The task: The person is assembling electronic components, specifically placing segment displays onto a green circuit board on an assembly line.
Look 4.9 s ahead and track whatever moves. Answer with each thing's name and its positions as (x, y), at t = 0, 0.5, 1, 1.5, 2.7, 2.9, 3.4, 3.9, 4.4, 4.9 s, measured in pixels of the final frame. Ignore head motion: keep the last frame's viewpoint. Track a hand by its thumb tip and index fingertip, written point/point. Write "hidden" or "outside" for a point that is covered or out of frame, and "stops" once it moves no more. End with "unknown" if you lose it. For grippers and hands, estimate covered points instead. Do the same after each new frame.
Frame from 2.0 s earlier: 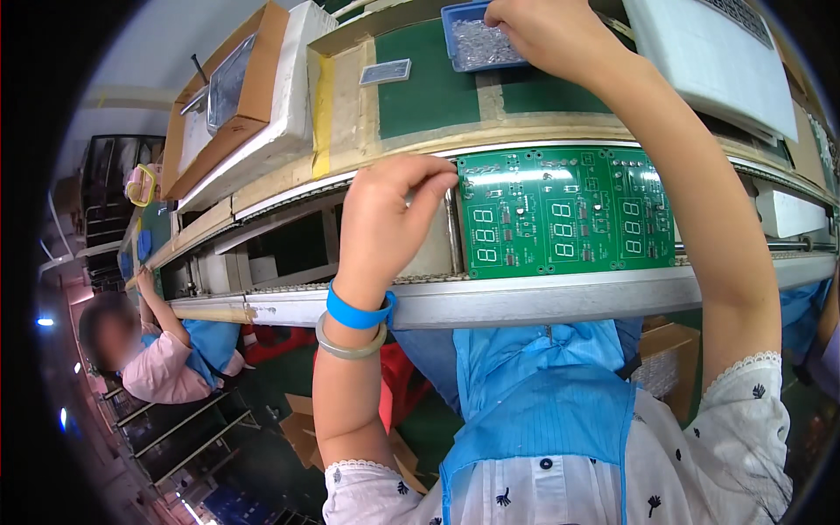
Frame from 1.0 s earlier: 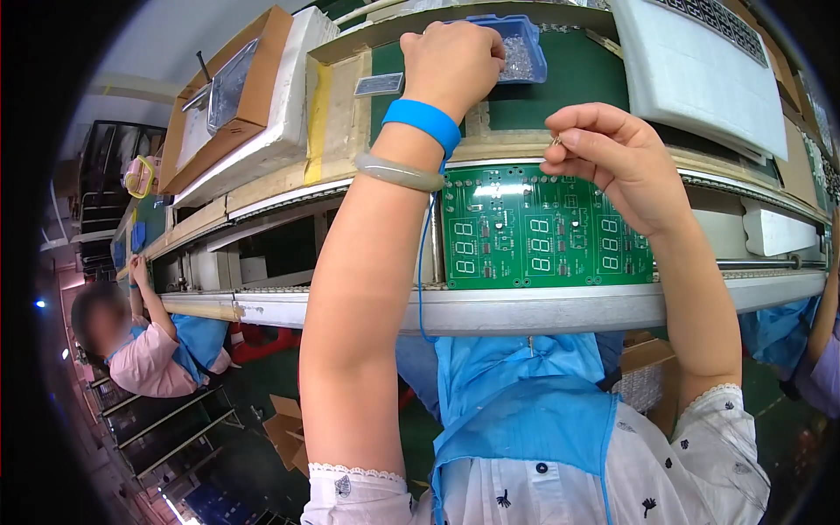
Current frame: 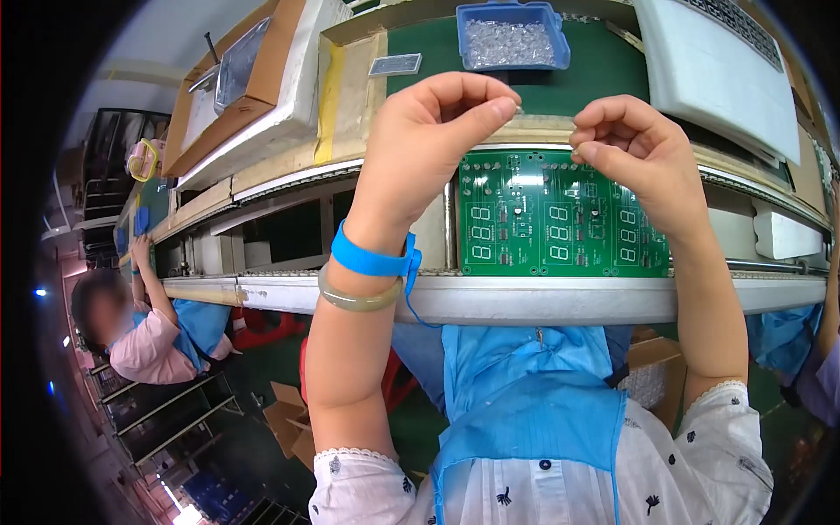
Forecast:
small clear LED: (575, 148) (557, 176) (549, 184) (551, 186) (535, 178) (534, 176) hidden hidden hidden hidden
small clear LED: (520, 109) (509, 157) (510, 173) (513, 172) (516, 175) (517, 177) (509, 184) (502, 187) hidden hidden
left hand: (507, 106)/(510, 95) (497, 165)/(499, 154) (495, 176)/(495, 165) (495, 175)/(497, 164) (497, 179)/(499, 167) (499, 181)/(501, 169) (492, 187)/(494, 175) (490, 189)/(491, 183) (494, 195)/(497, 181) (492, 39)/(488, 37)
right hand: (585, 150)/(573, 121) (574, 188)/(567, 164) (567, 192)/(560, 180) (567, 190)/(562, 178) (564, 194)/(544, 176) (565, 192)/(541, 172) (575, 180)/(554, 161) (575, 177)/(558, 156) (581, 158)/(569, 134) (536, 41)/(534, 39)

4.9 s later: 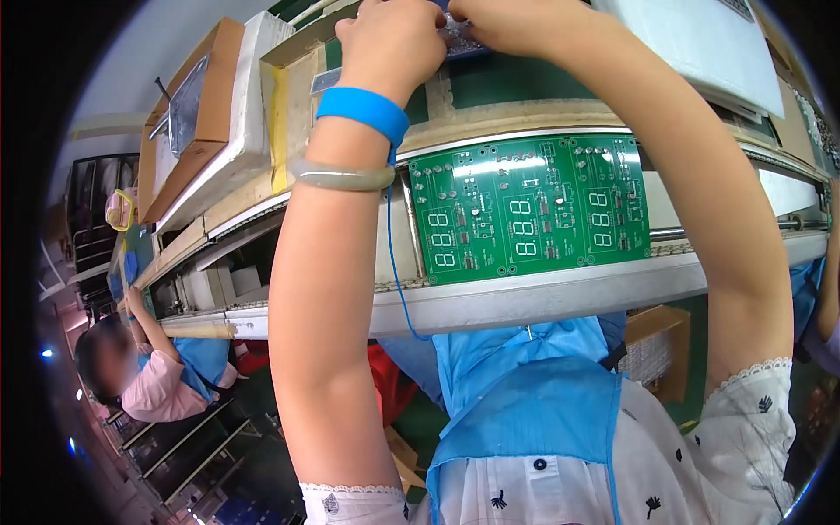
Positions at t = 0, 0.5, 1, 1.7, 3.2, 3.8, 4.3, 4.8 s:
small clear LED: hidden hidden (555, 64) (565, 106) (551, 143) (537, 170) hidden hidden
small clear LED: hidden hidden (472, 30) (474, 89) (496, 141) (500, 156) (505, 161) (508, 159)
left hand: (432, 30)/(429, 29) (447, 12)/(447, 6) (461, 36)/(466, 30) (464, 92)/(466, 81) (485, 148)/(486, 133) (482, 160)/(494, 146) (491, 167)/(500, 151) (495, 167)/(507, 151)
right hand: (478, 24)/(477, 22) (474, 3)/(477, 2) (567, 69)/(544, 53) (576, 109)/(557, 91) (563, 150)/(553, 133) (552, 175)/(544, 158) (556, 174)/(539, 156) (557, 175)/(538, 151)

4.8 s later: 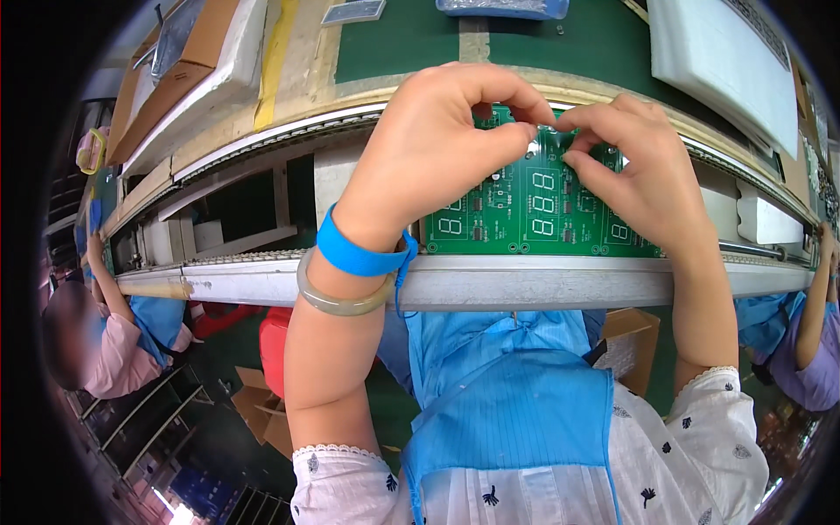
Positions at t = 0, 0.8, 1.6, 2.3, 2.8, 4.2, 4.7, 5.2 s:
small clear LED: (538, 129) (541, 141) (547, 158) (551, 159) hidden hidden hidden hidden
small clear LED: (560, 29) (560, 29) (560, 29) (560, 29) (560, 29) hidden (604, 66) (648, 153)
left hand: (523, 134)/(538, 119) (520, 142)/(535, 128) (524, 154)/(540, 146) (529, 157)/(538, 148) (525, 123)/(529, 108) outside outside (601, 24)/(596, 24)

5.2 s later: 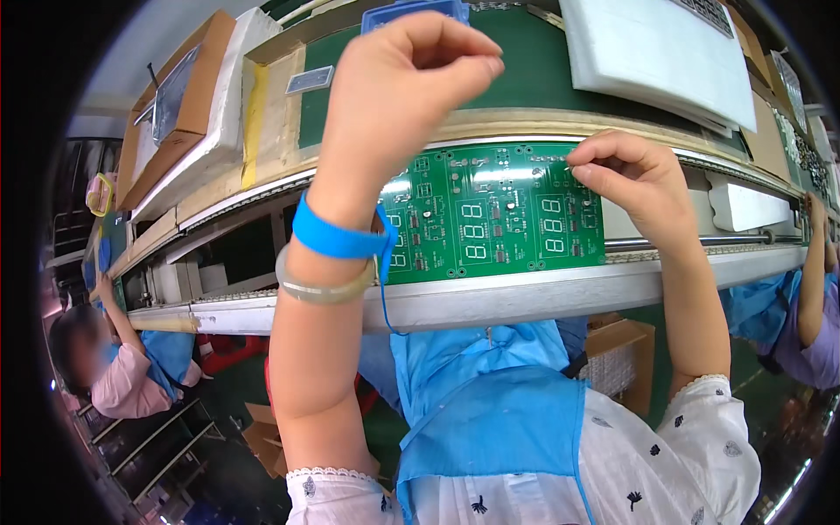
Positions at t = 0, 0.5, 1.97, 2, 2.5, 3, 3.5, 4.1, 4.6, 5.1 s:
small clear LED: (501, 62) (531, 145) (525, 169) (525, 169) (532, 183) (535, 187) (535, 187) hidden hidden hidden
left hand: (486, 60)/(486, 60) (520, 150)/(532, 127) (515, 172)/(516, 162) (515, 172)/(517, 161) (518, 182)/(525, 173) (524, 187)/(529, 186) (522, 187)/(529, 186) (512, 149)/(514, 140) (327, 55)/(328, 57) (351, 56)/(347, 61)
right hand: (579, 171)/(565, 155) (578, 171)/(567, 158) (571, 183)/(557, 160) (571, 183)/(556, 159) (574, 183)/(552, 145) (583, 181)/(566, 140) (584, 174)/(575, 131) (486, 28)/(480, 25) (434, 36)/(438, 38) (422, 38)/(415, 41)

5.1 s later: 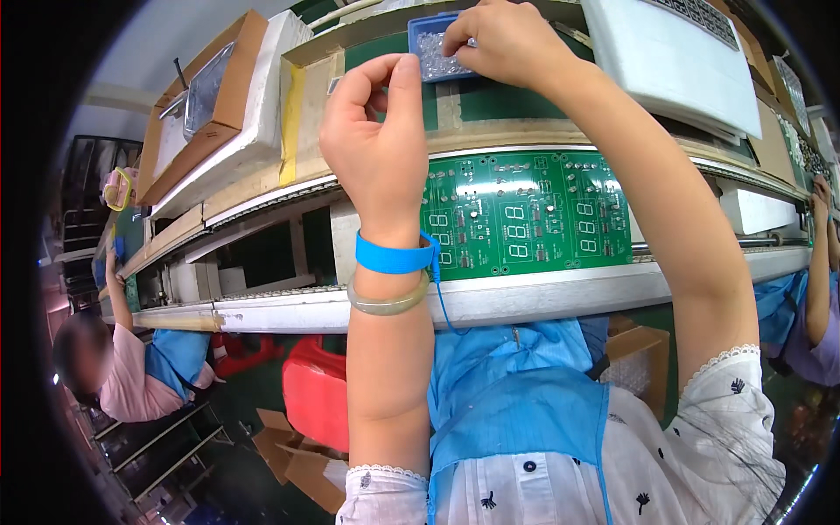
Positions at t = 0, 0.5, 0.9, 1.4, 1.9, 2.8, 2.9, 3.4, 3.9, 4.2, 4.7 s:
small clear LED: hidden hidden hidden hidden (545, 105) (585, 152) (584, 154) (607, 172) (596, 184) hidden hidden
left hand: (411, 60)/(405, 64) (419, 66)/(413, 70) (424, 69)/(419, 71) (437, 70)/(429, 72) (533, 109)/(541, 102) (577, 156)/(577, 157) (574, 155)/(574, 158) (556, 137)/(567, 145) (554, 134)/(562, 143) (555, 136)/(558, 146) (682, 151)/(686, 107)
right hand: (465, 49)/(456, 52) (467, 57)/(458, 54) (468, 56)/(457, 53) (477, 43)/(460, 20) (556, 97)/(538, 66) (594, 154)/(592, 128) (594, 157)/(596, 130) (618, 181)/(613, 158) (608, 191)/(596, 170) (612, 183)/(609, 161) (643, 8)/outside

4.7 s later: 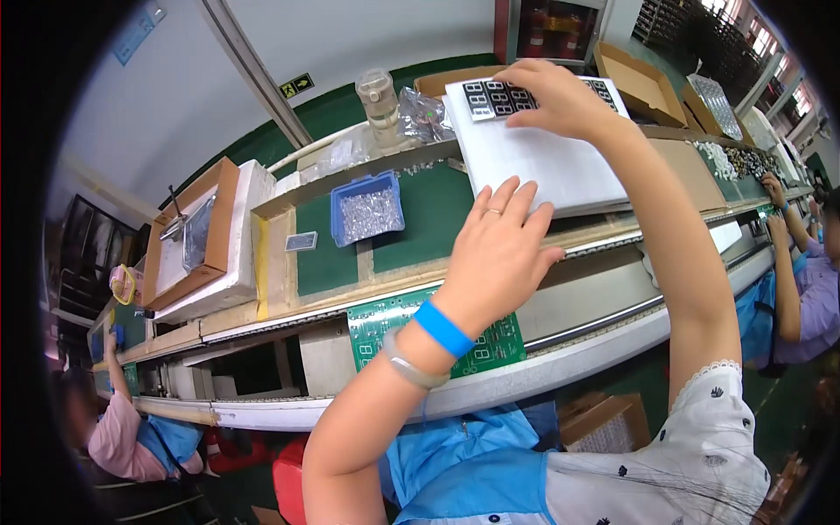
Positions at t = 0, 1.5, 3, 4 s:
black three-digit segment display: (500, 97) (483, 385) (482, 336) (486, 339)
black three-digit segment display: (478, 100) (487, 370) (457, 406) (447, 346)
left hand: (552, 250)/(548, 209) (502, 369)/(510, 352) (462, 408)/(453, 395) (421, 417)/(409, 384)
right hand: (515, 117)/(499, 77) (513, 399)/(489, 350) (505, 358)/(488, 324) (458, 384)/(441, 339)

